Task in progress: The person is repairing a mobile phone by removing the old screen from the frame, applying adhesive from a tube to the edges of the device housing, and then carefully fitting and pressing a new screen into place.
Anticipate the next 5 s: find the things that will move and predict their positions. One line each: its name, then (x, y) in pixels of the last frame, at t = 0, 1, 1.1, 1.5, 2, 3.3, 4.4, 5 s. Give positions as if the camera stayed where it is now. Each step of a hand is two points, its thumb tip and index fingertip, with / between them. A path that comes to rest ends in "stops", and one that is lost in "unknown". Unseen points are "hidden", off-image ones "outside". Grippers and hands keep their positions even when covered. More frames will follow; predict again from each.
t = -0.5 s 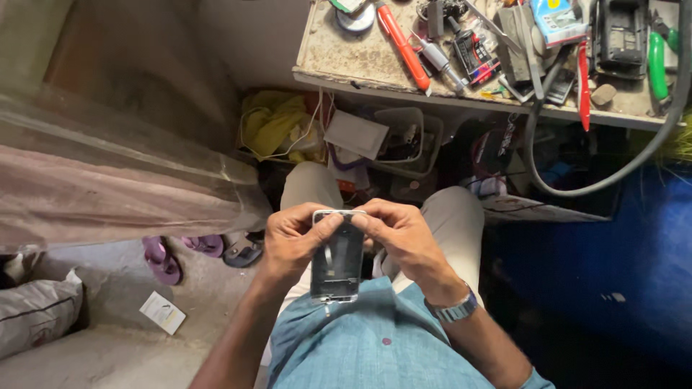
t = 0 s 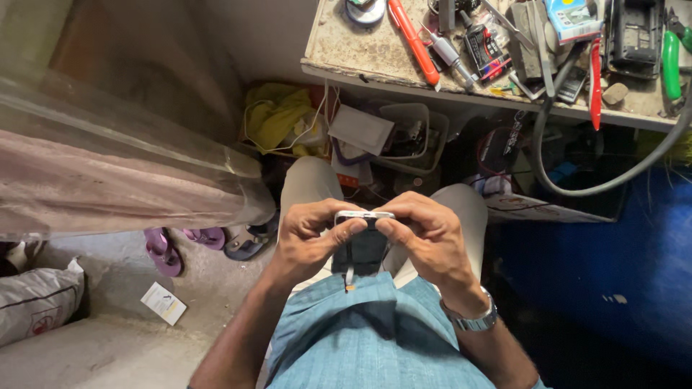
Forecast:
white-edged phone frame and screen assembly: (360, 245) (377, 248) (380, 248) (395, 234) (378, 244) (399, 196) (393, 212) (398, 220)
left hand: (359, 228)/(365, 217) (378, 219)/(385, 210) (382, 216)/(389, 209) (393, 225)/(398, 223) (378, 230)/(386, 225) (352, 208)/(361, 201) (351, 221)/(357, 215) (359, 235)/(364, 227)
right hand: (381, 225)/(375, 216) (404, 223)/(397, 220) (405, 218)/(398, 215) (421, 190)/(410, 192) (415, 206)/(402, 214) (450, 183)/(435, 177) (430, 194)/(419, 203) (427, 198)/(420, 202)

